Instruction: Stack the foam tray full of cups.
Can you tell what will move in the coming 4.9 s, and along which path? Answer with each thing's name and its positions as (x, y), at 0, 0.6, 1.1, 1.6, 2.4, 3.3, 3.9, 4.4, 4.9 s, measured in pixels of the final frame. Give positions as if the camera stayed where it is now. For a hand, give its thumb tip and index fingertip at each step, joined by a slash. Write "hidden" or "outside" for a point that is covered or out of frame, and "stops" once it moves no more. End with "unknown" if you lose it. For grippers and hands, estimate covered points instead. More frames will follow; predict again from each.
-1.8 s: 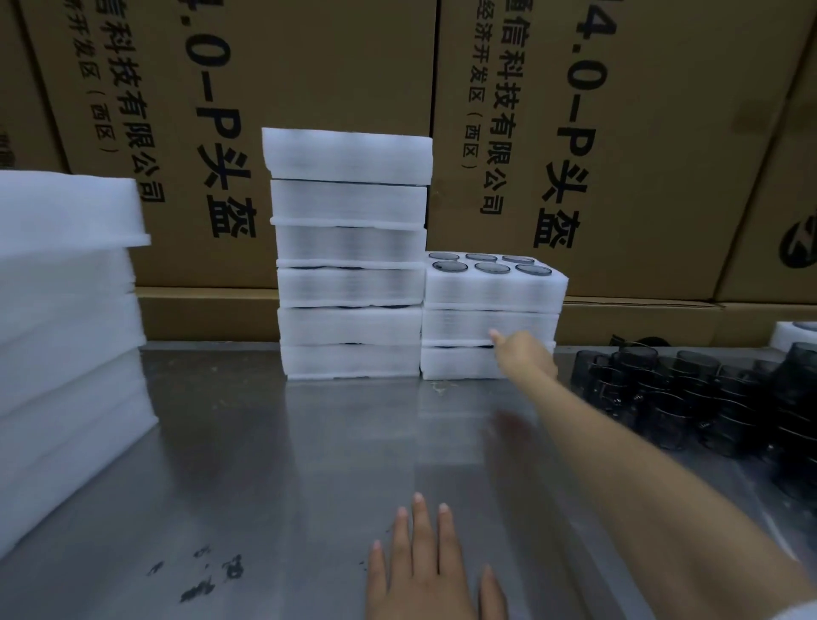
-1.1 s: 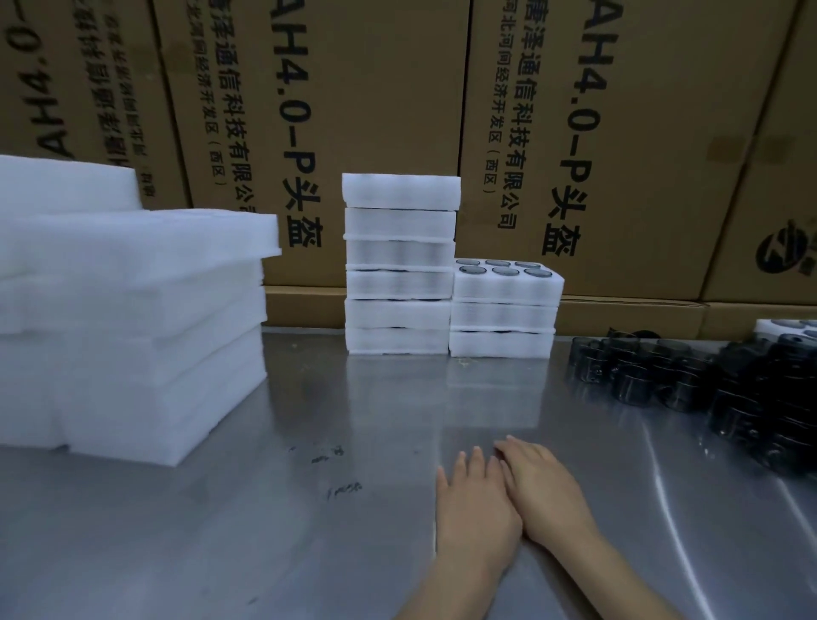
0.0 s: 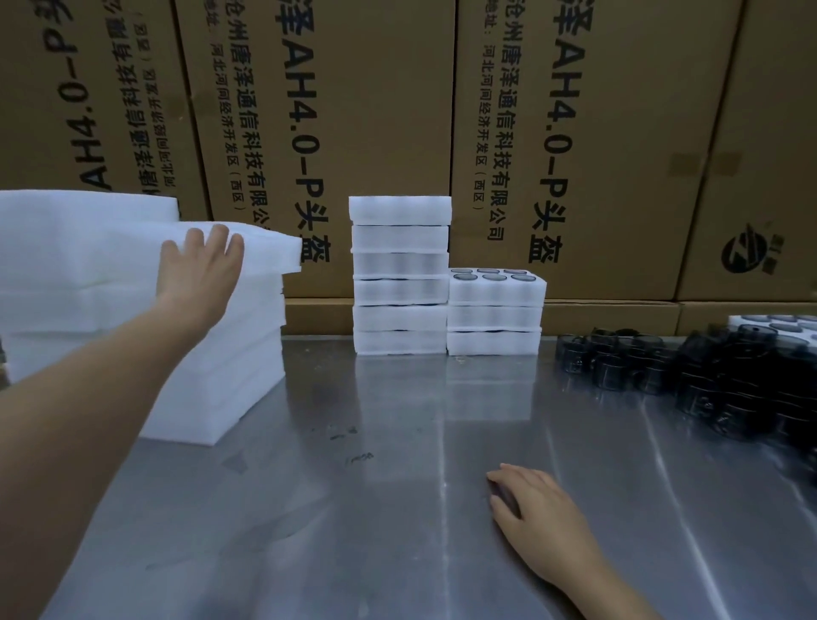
white six-slot foam tray: (211, 251) (448, 380) (490, 473) (529, 527) (528, 530) (533, 530) stops
smoky glass cup: hidden hidden hidden hidden (711, 410) (524, 393) (453, 452) (457, 466) (452, 462)
left hand: (207, 287)/(224, 234) (386, 434)/(397, 415) (418, 428)/(430, 433) (413, 433)/(420, 443) (445, 456)/(435, 433) (438, 455)/(444, 448) (420, 442)/(447, 452) (415, 438)/(431, 413) (431, 467)/(451, 468)
right hand: (487, 486)/(480, 459) (574, 442)/(560, 435) (580, 429)/(558, 435) (613, 442)/(604, 454) (702, 427)/(694, 431) (541, 408)/(536, 434) (467, 459)/(473, 498) (493, 441)/(475, 402) (470, 468)/(459, 442)

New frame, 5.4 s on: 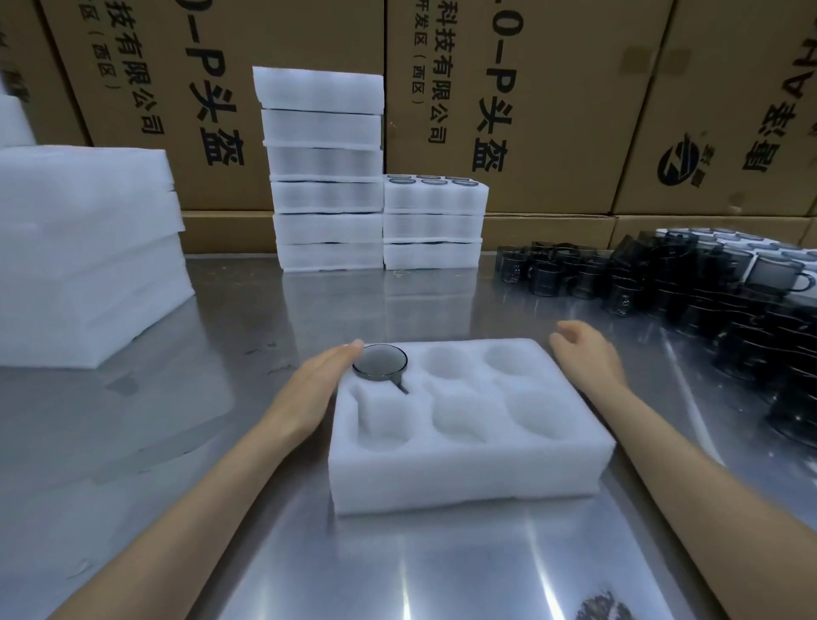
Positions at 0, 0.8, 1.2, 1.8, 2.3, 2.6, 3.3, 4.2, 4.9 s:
white six-slot foam tray: (466, 422) (462, 417) (459, 420) (457, 417) (452, 412) (452, 414) (446, 418) (452, 422) (452, 422)
smoky glass cup: hidden (544, 280) (544, 280) (541, 297) (537, 335) (545, 342) (441, 321) (446, 348) (442, 358)
left hand: (367, 341)/(386, 354) (366, 344)/(370, 358) (365, 343)/(378, 349) (368, 343)/(369, 359) (357, 329)/(367, 331) (356, 341)/(369, 326) (359, 358)/(388, 335) (398, 359)/(425, 304) (401, 379)/(441, 345)
right hand: (557, 337)/(559, 322) (534, 297)/(550, 269) (538, 296)/(553, 265) (526, 294)/(540, 283) (536, 336)/(531, 332) (528, 349)/(545, 316) (402, 308)/(445, 301) (481, 330)/(458, 289) (461, 368)/(435, 336)

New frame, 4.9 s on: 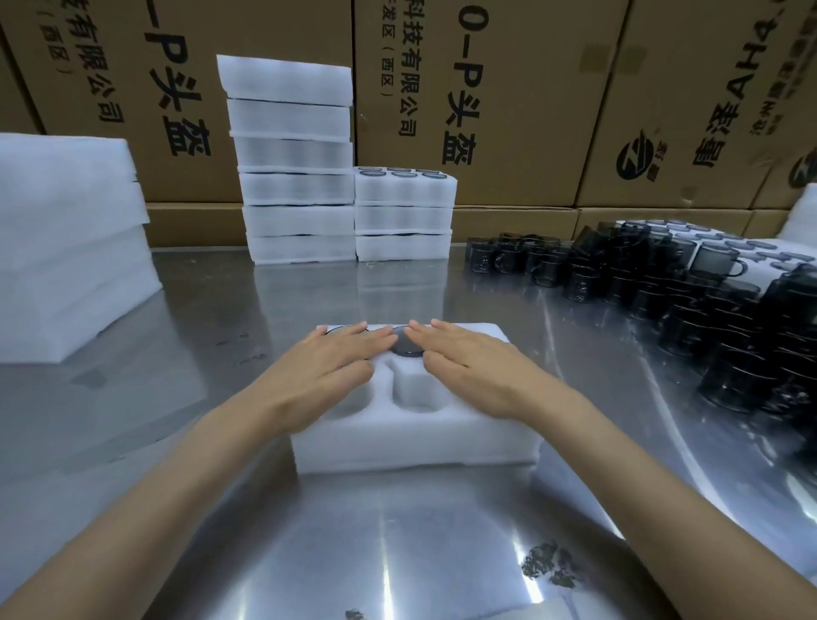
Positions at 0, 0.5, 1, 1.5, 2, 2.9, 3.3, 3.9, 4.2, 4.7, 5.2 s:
smoky glass cup: hidden hidden (651, 350) (542, 350) (540, 346) (480, 324) (481, 330) (473, 338) stops
left hand: (368, 361)/(407, 329) (334, 340)/(365, 340) (339, 340)/(370, 345) (335, 341)/(364, 348) (339, 341)/(366, 349) (339, 339)/(368, 353) (443, 347)/(455, 297) (453, 361)/(467, 329) (405, 325)/(417, 329) (309, 352)/(330, 340) (305, 351)/(329, 339)
right hand: (426, 350)/(402, 321) (610, 346)/(669, 321) (580, 341)/(605, 320) (529, 349)/(517, 311) (502, 332)/(548, 333) (440, 314)/(476, 306) (503, 300)/(477, 274) (486, 321)/(466, 306) (578, 334)/(599, 321) (612, 333)/(660, 309) (546, 337)/(551, 313)

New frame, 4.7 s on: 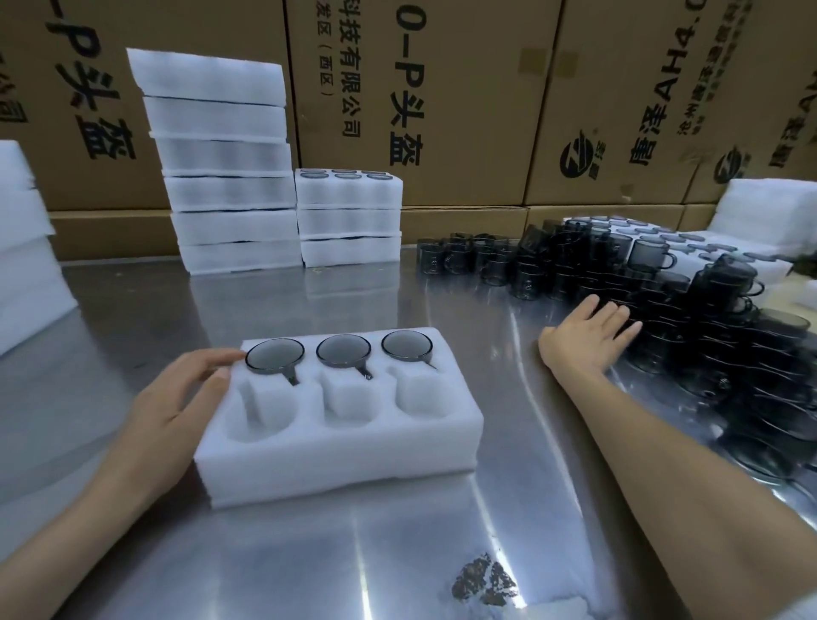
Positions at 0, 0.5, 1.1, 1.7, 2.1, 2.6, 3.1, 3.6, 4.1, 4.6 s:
smoky glass cup: hidden (500, 334) (492, 306) (206, 409) (207, 414) (195, 424) (217, 422) (242, 420) stops
left hand: (223, 373)/(252, 357) (220, 371)/(251, 356) (222, 368)/(249, 354) (223, 369)/(251, 359) (215, 373)/(249, 352) (201, 413)/(243, 363) (233, 440)/(261, 416) (196, 409)/(244, 395) (198, 407)/(248, 394) (205, 406)/(257, 395)
right hand: (555, 330)/(598, 303) (489, 338)/(494, 314) (477, 315)/(503, 271) (239, 420)/(233, 334) (226, 434)/(232, 351) (250, 414)/(251, 339) (240, 430)/(250, 373) (515, 317)/(521, 293) (591, 347)/(617, 327) (505, 351)/(479, 320)

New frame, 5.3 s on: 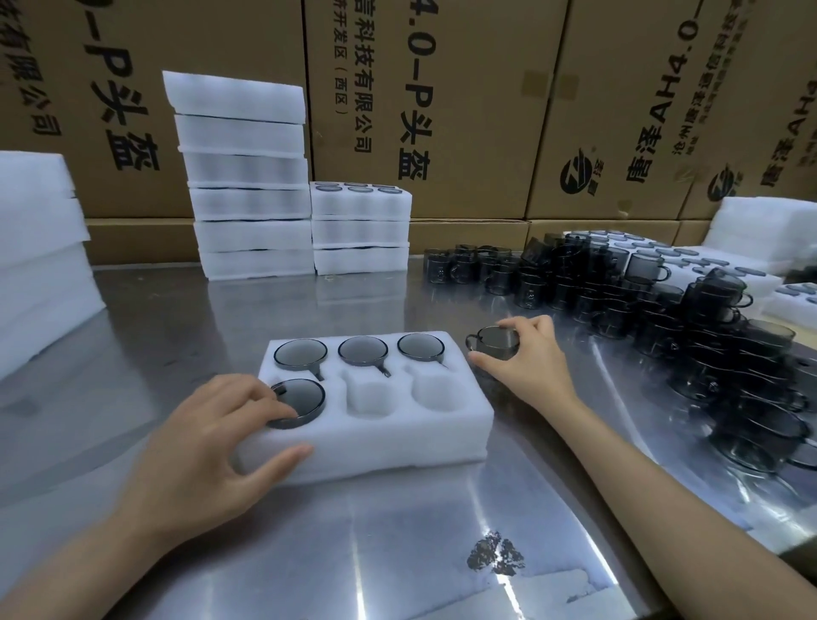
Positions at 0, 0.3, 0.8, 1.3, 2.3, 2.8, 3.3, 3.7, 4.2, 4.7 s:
smoky glass cup: (495, 348) (486, 303) (375, 362) (377, 372) stops
smoky glass cup: hidden hidden hidden hidden hidden (530, 292) (526, 289) (517, 308) (489, 341) (487, 341)
left hand: (307, 439)/(291, 420) (322, 428)/(295, 415) (325, 427)/(303, 413) (322, 425)/(309, 407) (353, 426)/(358, 373) (351, 415)/(354, 379) (356, 413)/(355, 381) (352, 414)/(353, 380) (346, 419)/(347, 391) (344, 421)/(346, 393)
right hand: (471, 349)/(498, 321) (458, 302)/(487, 276) (332, 368)/(336, 327) (337, 384)/(344, 313) (452, 313)/(433, 302) (519, 312)/(523, 300) (518, 300)/(520, 292) (512, 315)/(511, 304) (488, 356)/(480, 341) (482, 351)/(494, 314)

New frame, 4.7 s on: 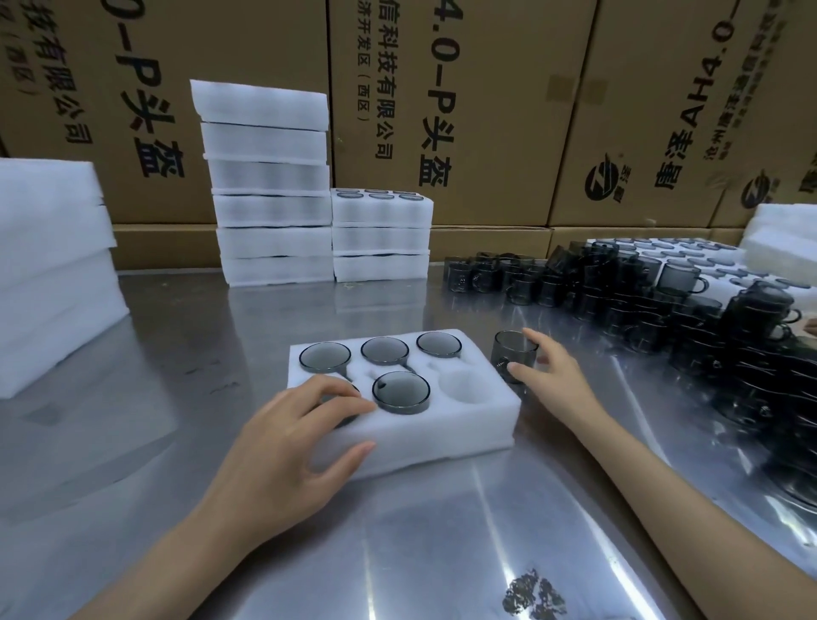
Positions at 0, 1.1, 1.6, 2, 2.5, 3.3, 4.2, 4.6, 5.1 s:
white six-slot foam tray: (398, 403) (398, 403) (398, 403) (398, 403) (398, 405) (414, 254) (386, 178) stops
smoky glass cup: (514, 355) (468, 369) (476, 384) (461, 379) (460, 382) (460, 382) hidden hidden hidden
left hand: (369, 442)/(370, 410) (374, 441)/(373, 411) (479, 443)/(463, 368) (469, 461)/(457, 399) (337, 391)/(336, 378) (375, 335)/(361, 305) (354, 341)/(351, 332) (358, 342)/(356, 335) (356, 339)/(358, 339)
right hand: (509, 365)/(522, 327) (430, 375)/(430, 344) (487, 365)/(454, 334) (464, 383)/(444, 352) (473, 363)/(451, 381) (418, 234)/(408, 248) (377, 154)/(379, 175) (379, 165)/(382, 201) (377, 172)/(380, 207)

